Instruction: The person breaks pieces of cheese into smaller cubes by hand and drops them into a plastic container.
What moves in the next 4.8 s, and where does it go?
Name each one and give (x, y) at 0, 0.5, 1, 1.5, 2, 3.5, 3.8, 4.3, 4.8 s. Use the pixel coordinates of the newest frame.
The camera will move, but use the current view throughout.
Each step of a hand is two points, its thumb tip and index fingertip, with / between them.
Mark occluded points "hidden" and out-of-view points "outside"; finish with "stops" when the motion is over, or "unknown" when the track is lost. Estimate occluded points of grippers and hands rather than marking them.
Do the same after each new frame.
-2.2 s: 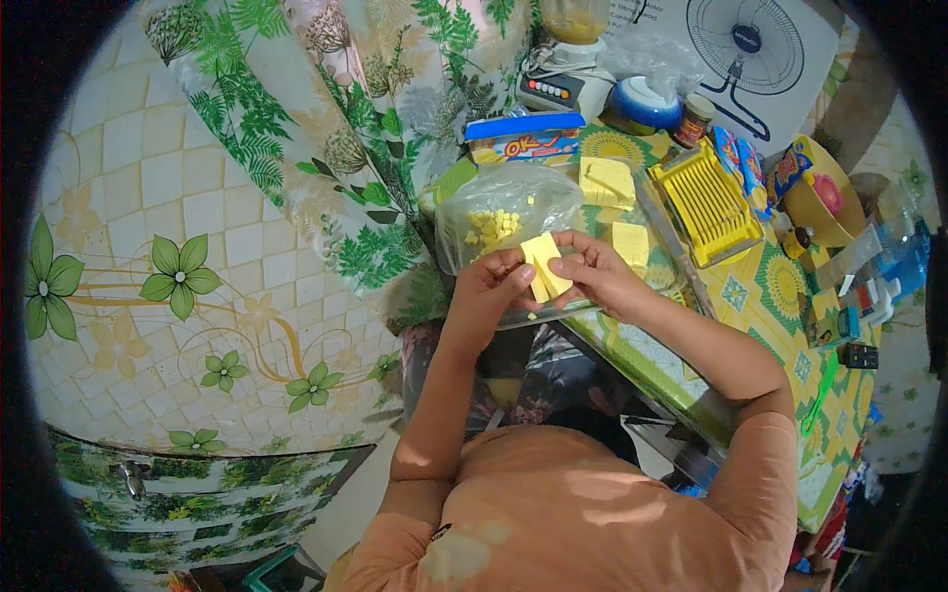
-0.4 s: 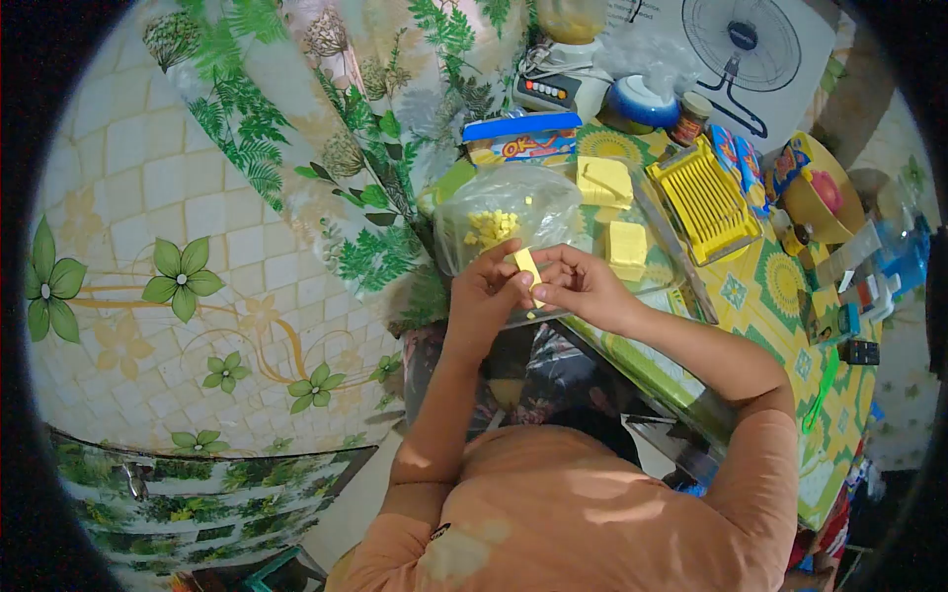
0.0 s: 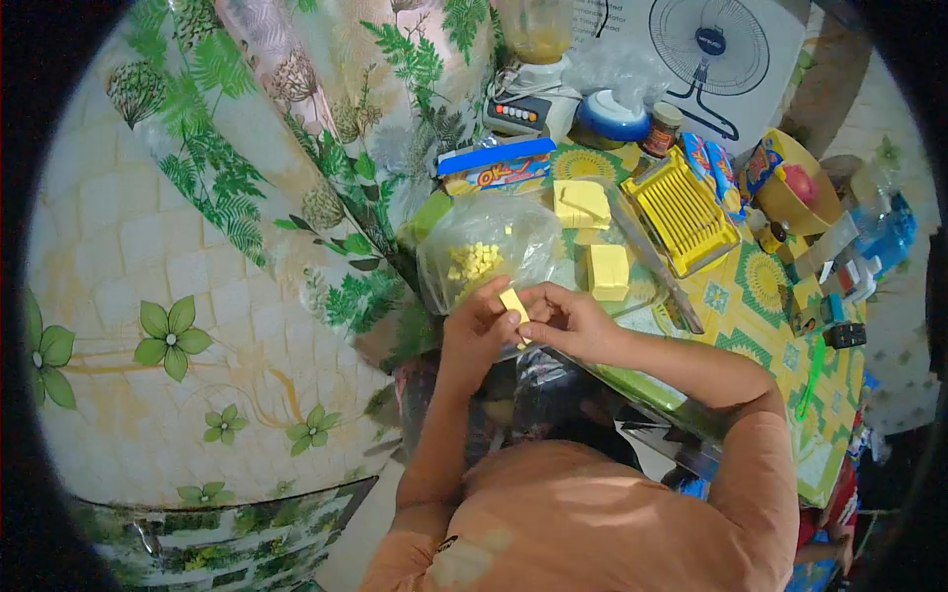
yellow cheese strip: (515, 311) (490, 315) (503, 311) (508, 301) (513, 291) (522, 253) (515, 249) (490, 252) (513, 255)
thin yellow cheese strip: hidden hidden hidden hidden (505, 292) (481, 301) (436, 254) (451, 245) (457, 261)
left hand: (514, 316)/(508, 283) (485, 314)/(480, 274) (499, 314)/(494, 280) (502, 305)/(514, 288) (506, 306)/(511, 294) (482, 311)/(483, 306) (450, 254)/(452, 256) (476, 236)/(481, 248) (484, 260)/(490, 265)
right hand: (526, 331)/(518, 301) (524, 333)/(531, 288) (504, 321)/(503, 296) (518, 306)/(512, 284) (519, 297)/(519, 269) (526, 273)/(528, 246) (522, 259)/(513, 242) (508, 247)/(498, 237) (508, 258)/(505, 241)

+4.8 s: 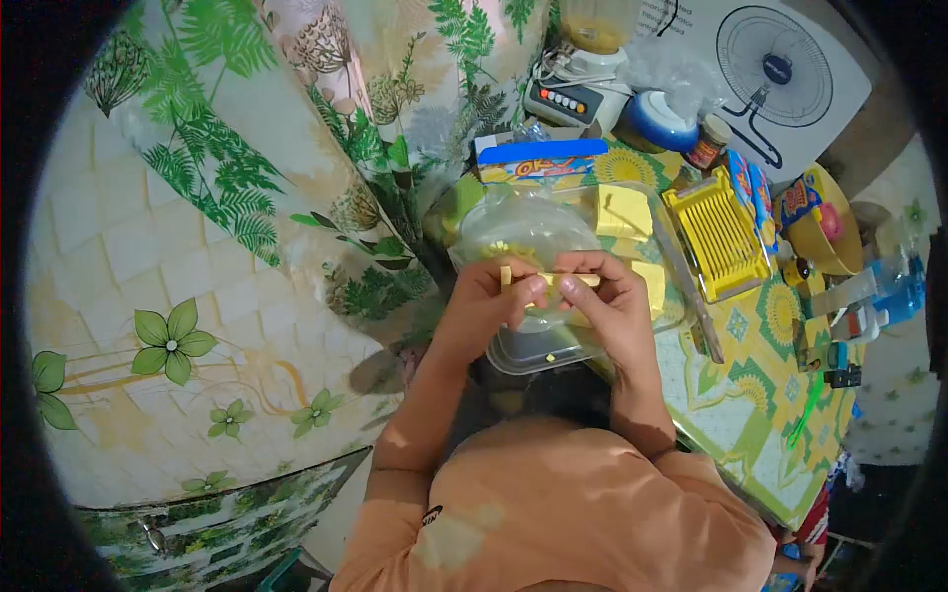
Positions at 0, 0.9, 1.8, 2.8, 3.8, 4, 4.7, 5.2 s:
yellow cheese strip: (567, 280) (571, 268) (577, 260) (583, 258) (577, 255) (571, 258) (574, 254) (561, 260)
thin yellow cheese strip: (505, 277) (506, 260) (497, 252) (498, 256) (497, 252) (511, 256) (499, 254) (514, 262)
left hand: (536, 282)/(540, 285) (528, 270)/(536, 250) (520, 257)/(528, 246) (526, 262)/(527, 249) (523, 257)/(521, 247) (538, 264)/(538, 250) (528, 261)/(525, 247) (546, 271)/(544, 253)
right hand: (563, 284)/(560, 262) (560, 278)/(563, 254) (567, 267)/(566, 248) (576, 261)/(578, 240) (573, 262)/(574, 243) (571, 268)/(572, 251) (575, 264)/(576, 242) (568, 269)/(569, 253)

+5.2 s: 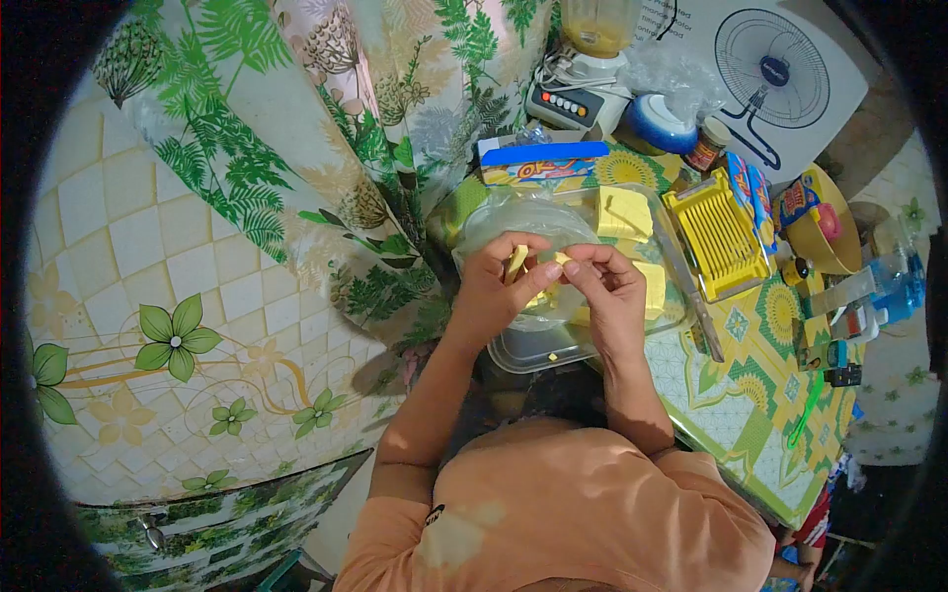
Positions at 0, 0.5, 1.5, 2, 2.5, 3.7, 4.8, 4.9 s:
thin yellow cheese strip: (517, 260) (509, 257) (520, 262) (495, 255) (496, 267) (539, 269) (562, 272) (565, 273)
left hand: (549, 269)/(546, 252) (537, 262)/(537, 250) (548, 265)/(550, 259) (521, 262)/(521, 244) (493, 255)/(510, 236) (524, 271)/(527, 264) (537, 277)/(539, 262) (535, 275)/(538, 264)
right hand: (570, 267)/(571, 252) (574, 265)/(573, 249) (562, 275)/(569, 257) (575, 263)/(573, 244) (559, 270)/(557, 241) (552, 277)/(550, 262) stops

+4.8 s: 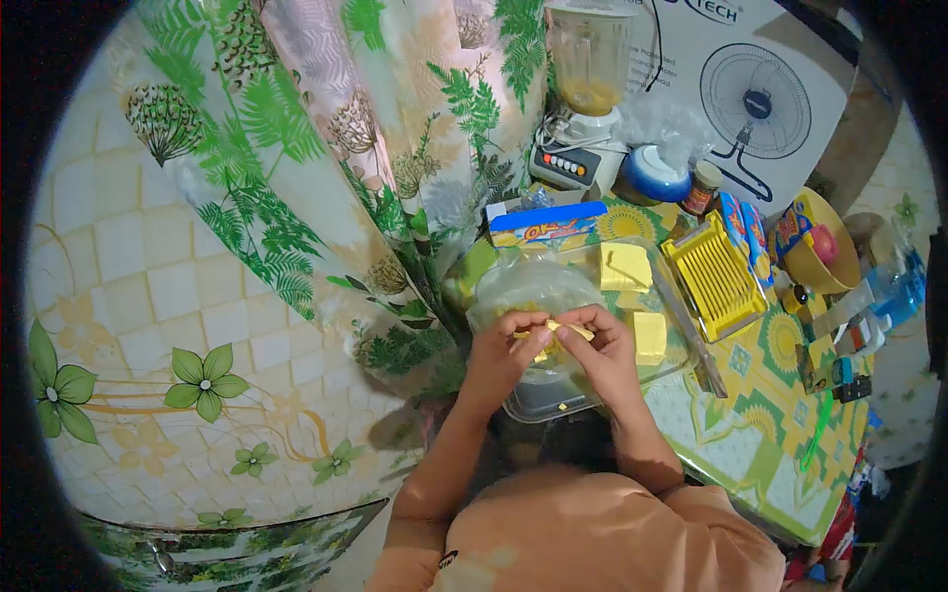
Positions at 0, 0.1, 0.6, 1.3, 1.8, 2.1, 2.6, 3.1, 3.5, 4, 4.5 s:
left hand: (543, 334)/(546, 320) (542, 333)/(545, 322) (528, 323)/(535, 317) (545, 333)/(542, 314) (527, 324)/(529, 314) (530, 324)/(530, 310) (544, 327)/(547, 316) (526, 323)/(534, 309) (540, 330)/(542, 314) stops

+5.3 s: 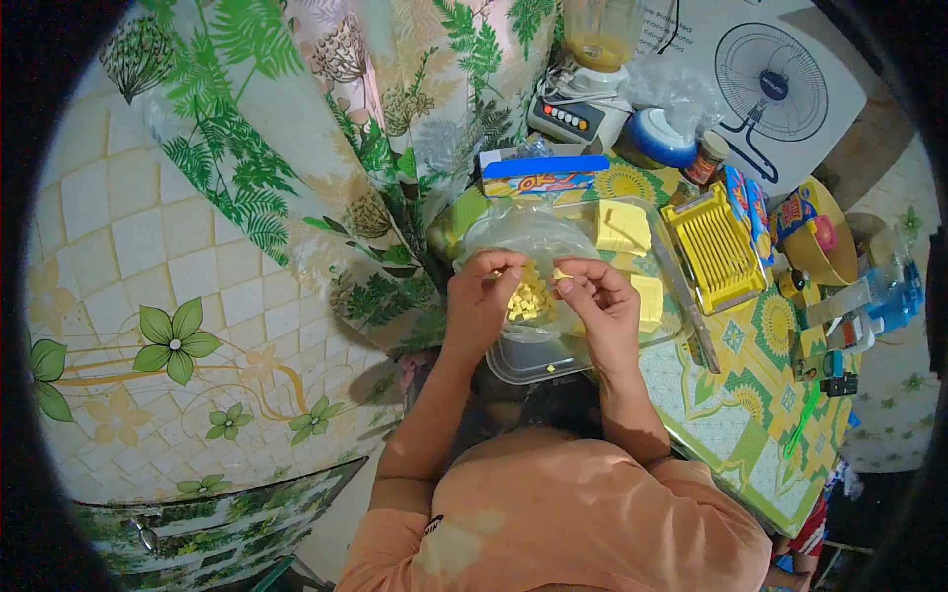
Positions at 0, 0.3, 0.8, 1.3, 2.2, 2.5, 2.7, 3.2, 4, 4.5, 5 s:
thin yellow cheese strip: (561, 274) (554, 278) (543, 286) (561, 276) (557, 273) hidden hidden hidden hidden hidden hidden
sliced yellow cheese slab: hidden hidden hidden hidden hidden hidden hidden (597, 329) (593, 331) (536, 284) (600, 251)
left hand: (518, 273)/(519, 262) (531, 279)/(530, 264) (534, 280)/(543, 271) (525, 281)/(532, 269) (520, 287)/(525, 271) (523, 288)/(526, 274) (530, 297)/(534, 285) (582, 356)/(590, 323) (578, 343)/(585, 318) (533, 301)/(524, 278) (575, 371)/(576, 339)
right hand: (563, 286)/(564, 264) (558, 291)/(561, 274) (552, 294)/(555, 276) (567, 284)/(565, 267) (560, 287)/(560, 260) (566, 284)/(564, 261) (615, 270)/(622, 247) (656, 280)/(658, 253) (638, 279)/(630, 268) (555, 296)/(555, 266) (609, 277)/(625, 260)

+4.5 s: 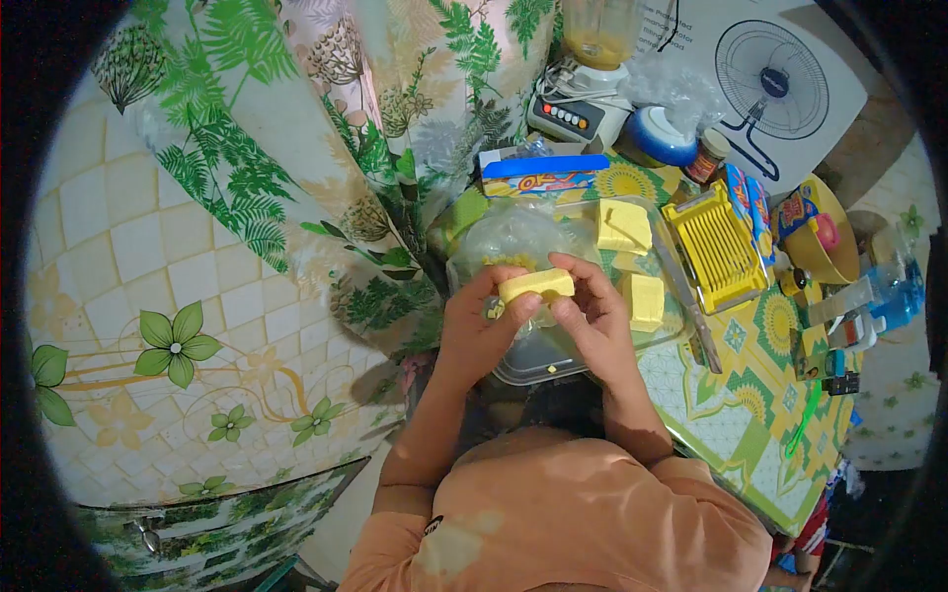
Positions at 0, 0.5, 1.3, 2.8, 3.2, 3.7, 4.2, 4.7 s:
sliced yellow cheese slab: (536, 286) (600, 252) (532, 287) (538, 289) (536, 296) (545, 306) (503, 301) (503, 314)
yellow cheese slice: hidden hidden hidden hidden hidden (554, 299) (618, 262) (631, 275)
left hand: (533, 303)/(524, 279) (575, 373)/(577, 340) (533, 300)/(534, 292) (540, 315)/(537, 278) (527, 303)/(525, 275) (524, 306)/(529, 279) (481, 284)/(503, 269) (488, 297)/(507, 281)
right hand: (555, 297)/(555, 267) (610, 278)/(626, 261) (554, 305)/(565, 272) (561, 299)/(561, 271) (551, 305)/(553, 272) (571, 283)/(558, 270) (620, 274)/(628, 258) (623, 285)/(629, 259)

